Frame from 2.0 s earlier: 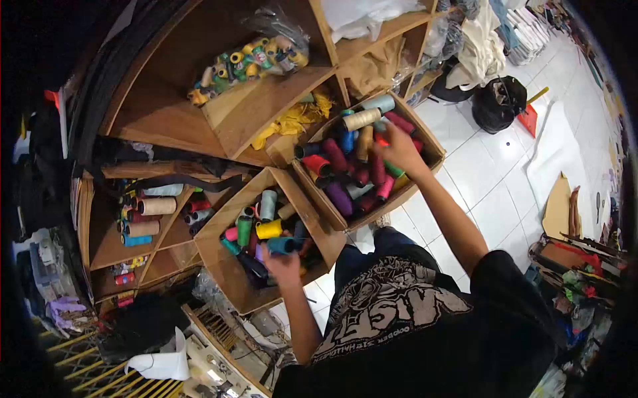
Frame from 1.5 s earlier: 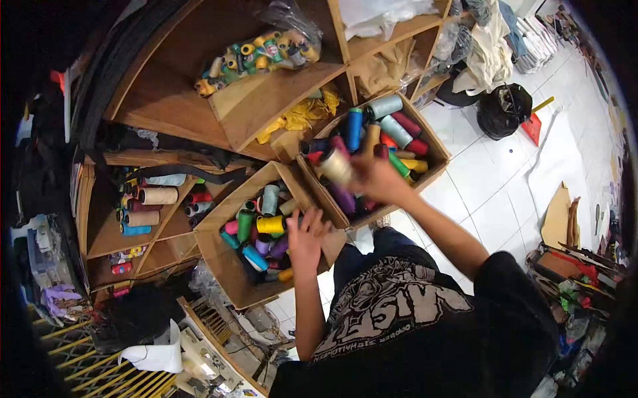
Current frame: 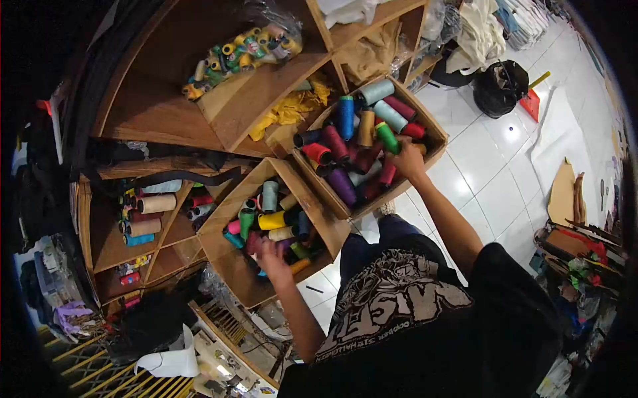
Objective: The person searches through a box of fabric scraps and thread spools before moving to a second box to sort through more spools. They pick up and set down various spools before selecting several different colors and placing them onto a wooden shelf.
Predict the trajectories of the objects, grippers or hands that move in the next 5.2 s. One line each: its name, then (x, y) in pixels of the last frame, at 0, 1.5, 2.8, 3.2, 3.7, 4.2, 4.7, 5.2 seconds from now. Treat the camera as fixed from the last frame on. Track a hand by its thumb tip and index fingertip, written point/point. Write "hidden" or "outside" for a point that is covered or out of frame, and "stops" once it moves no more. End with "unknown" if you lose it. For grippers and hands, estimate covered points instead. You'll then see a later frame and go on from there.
bright green thread spool: (387, 137) (264, 240) hidden hidden hidden hidden hidden hidden
pale blue-grey thread spool: (390, 116) (387, 113) (271, 232) stops
pale blue-grey thread spool: (377, 92) (377, 92) (377, 92) (383, 92) (336, 146) (248, 242) (239, 241) (239, 241)
maroon thread spool: (399, 107) (399, 107) (354, 160) (263, 216) (256, 214) stops
hot pink thread spool: (387, 171) (387, 171) (387, 171) (387, 171) (387, 171) (386, 177) (328, 207) (264, 255)
left hand: (263, 241)/(259, 235) (251, 247)/(246, 246) (325, 188)/(321, 181) (272, 220)/(274, 218) (299, 201)/(303, 190) (251, 245)/(260, 239) (310, 195)/(328, 181) (261, 249)/(251, 245)
right hand: (383, 153)/(393, 142) (390, 125)/(407, 114) (373, 170)/(381, 159) (379, 108)/(379, 89) (361, 134)/(365, 135) (380, 167)/(393, 158) (359, 166)/(377, 132) (363, 154)/(389, 146)

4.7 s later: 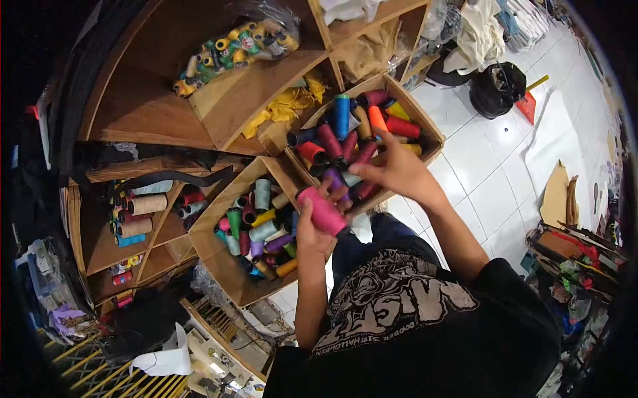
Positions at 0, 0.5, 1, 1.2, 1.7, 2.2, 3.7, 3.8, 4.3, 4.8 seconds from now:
navy thread spool: (303, 136) (303, 136) (303, 136) (303, 136) (303, 136) (303, 136) (303, 136) (303, 136) (290, 153) (288, 96)
hot pink thread spool: (322, 211) (256, 255) (250, 256) stops
maroon thread spool: (365, 154) (363, 156) (313, 198) (249, 240) (237, 251) (237, 251) hidden hidden hidden hidden
maroon thread spool: (330, 142) (330, 142) (330, 142) (329, 140) (318, 196) (240, 249) stops
blue thread spool: (342, 116) (342, 116) (342, 116) (342, 116) (342, 116) (337, 112) (272, 253) stops
red thread spool: (311, 152) (311, 152) (311, 152) (311, 152) (311, 152) (311, 152) (239, 258) (238, 263) (241, 274) (241, 274)
left hand: (304, 198)/(322, 183) (253, 249)/(243, 245) (311, 199)/(318, 191) (243, 237)/(251, 226) (304, 197)/(314, 192) (245, 249)/(248, 245) (229, 249)/(238, 244) (229, 252)/(236, 251) (263, 211)/(255, 201) (316, 174)/(331, 153)
right hand: (356, 172)/(374, 136) (358, 154)/(384, 146) (345, 160)/(366, 143) (335, 154)/(355, 146) (335, 194)/(341, 196) (327, 134)/(346, 119) (319, 178)/(327, 170) (309, 163)/(312, 145) (299, 159)/(301, 133) (322, 117)/(325, 61)

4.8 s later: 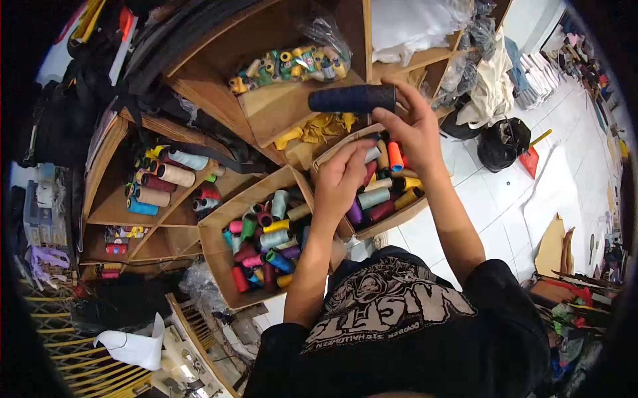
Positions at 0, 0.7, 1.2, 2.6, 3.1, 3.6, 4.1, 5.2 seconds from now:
navy thread spool: (352, 99) (351, 196) (335, 200) (234, 214) (228, 223) (208, 185) hidden hidden
maroon thread spool: (245, 252) (245, 252) (245, 252) (245, 252) (245, 252) (249, 249) (239, 251) (220, 176)
left hand: (365, 153)/(375, 143) (331, 174)/(340, 176) (316, 189)/(322, 180) (245, 224)/(240, 217) (247, 262)/(228, 253) (237, 263)/(228, 248) (229, 261)/(221, 253) (243, 235)/(236, 228)
right hand: (378, 112)/(384, 80) (377, 188)/(362, 160) (358, 194)/(349, 165) (264, 232)/(249, 212) (228, 227)/(226, 210) (205, 189)/(203, 176) (216, 171)/(209, 164) (210, 183)/(211, 169)

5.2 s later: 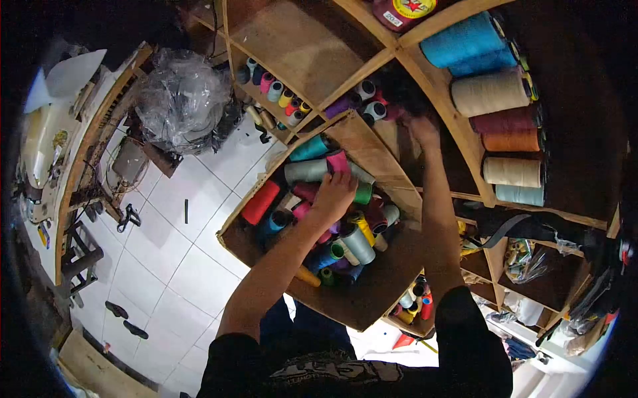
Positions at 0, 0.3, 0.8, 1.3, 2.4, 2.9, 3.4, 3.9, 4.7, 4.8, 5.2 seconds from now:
maroon thread spool: hidden hidden hidden hidden (328, 188) (328, 188) (333, 187) (347, 160) (361, 167) stops
dark green thread spool: (361, 192) (359, 192) (379, 168) (427, 157) (387, 123) stops
dark maroon thread spool: hidden hidden hidden (338, 206) (338, 206) (338, 206) (337, 205) (363, 211) (428, 148) (418, 135) (406, 113)
left hand: (347, 194)/(353, 178) (344, 197)/(351, 179) (375, 184)/(369, 155) (349, 172)/(341, 160) (318, 176)/(317, 163) (318, 172)/(318, 154) (325, 195)/(329, 176) (355, 158)/(353, 148) (370, 186)/(368, 167) stops
right hand: (400, 110)/(411, 104) (391, 112)/(402, 102) (404, 173)/(407, 151) (416, 168)/(430, 153) (375, 135)/(387, 126) (364, 190)/(366, 180) (347, 204)/(350, 191) (373, 221)/(374, 199) (421, 146)/(429, 139) (408, 134)/(416, 129) (397, 116)/(407, 120)

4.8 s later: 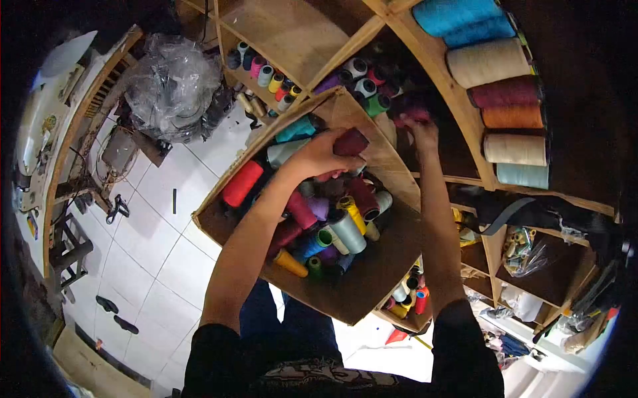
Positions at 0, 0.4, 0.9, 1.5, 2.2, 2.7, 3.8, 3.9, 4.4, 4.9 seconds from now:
maroon thread spool: (350, 142) (351, 144) (362, 147) (394, 113) (389, 111) hidden hidden hidden hidden hidden
dark maroon thread spool: (413, 115) (400, 96) (401, 87) hidden hidden hidden hidden hidden hidden hidden
dark maroon thread spool: (363, 199) (363, 199) (363, 199) (363, 199) (363, 199) (365, 194) (395, 111) (395, 110) (395, 108) hidden
pink thread spool: (330, 152) (330, 152) (330, 152) (330, 152) (330, 152) (330, 152) (338, 164) (337, 163) (375, 148) (397, 131)
left hand: (361, 166)/(358, 145) (361, 166)/(356, 142) (365, 146)/(373, 130) (316, 149)/(313, 137) (307, 154)/(310, 140) (315, 154)/(323, 127) (333, 159)/(333, 155) (331, 159)/(331, 153) (352, 137)/(351, 141) (314, 157)/(314, 145)
right hand: (401, 114)/(410, 111) (390, 99)/(400, 104) (381, 179)/(383, 152) (406, 124)/(413, 115) (376, 117)/(386, 117) (363, 209)/(371, 200) (380, 120)/(391, 115) (380, 119)/(389, 112) (397, 167)/(397, 153) (403, 138)/(412, 126)

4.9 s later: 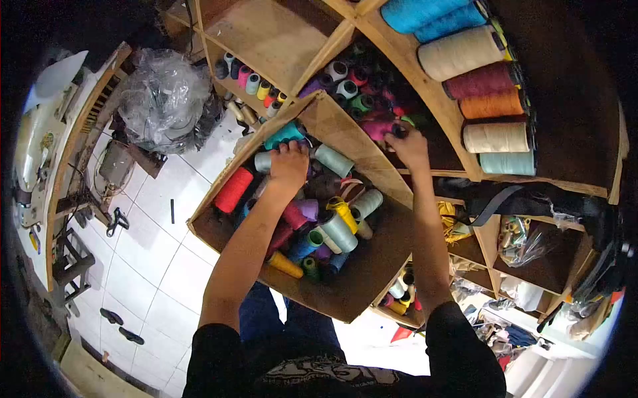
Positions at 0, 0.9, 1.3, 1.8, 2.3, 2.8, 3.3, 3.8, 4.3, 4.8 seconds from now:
pale blue-grey thread spool: (265, 161) (289, 151) (267, 162) (267, 162) (261, 162) (260, 160) (261, 158) (350, 185) (406, 144) (396, 119)
pale blue-grey thread spool: (334, 160) (334, 160) (334, 160) (325, 161) (405, 178) (396, 111) stops
teal thread spool: (283, 134) (283, 134) (283, 134) (283, 134) (283, 134) (283, 134) (283, 134) (283, 134) (274, 141) (275, 148)
left hand: (301, 160)/(300, 149) (296, 155)/(299, 138) (283, 163)/(287, 146) (284, 164)/(288, 150) (290, 161)/(290, 150) (288, 160)/(290, 149) (290, 162)/(290, 151) (349, 195)/(354, 162) (294, 145)/(299, 122) (291, 167)/(294, 140)
right hand: (386, 136)/(395, 124) (377, 125)/(385, 112) (385, 123)/(397, 118) (326, 172)/(332, 154) (412, 182)/(422, 160) (393, 112)/(399, 116) (397, 117)/(403, 122) (357, 190)/(365, 156) (422, 142)/(432, 145) (403, 116)/(410, 123)

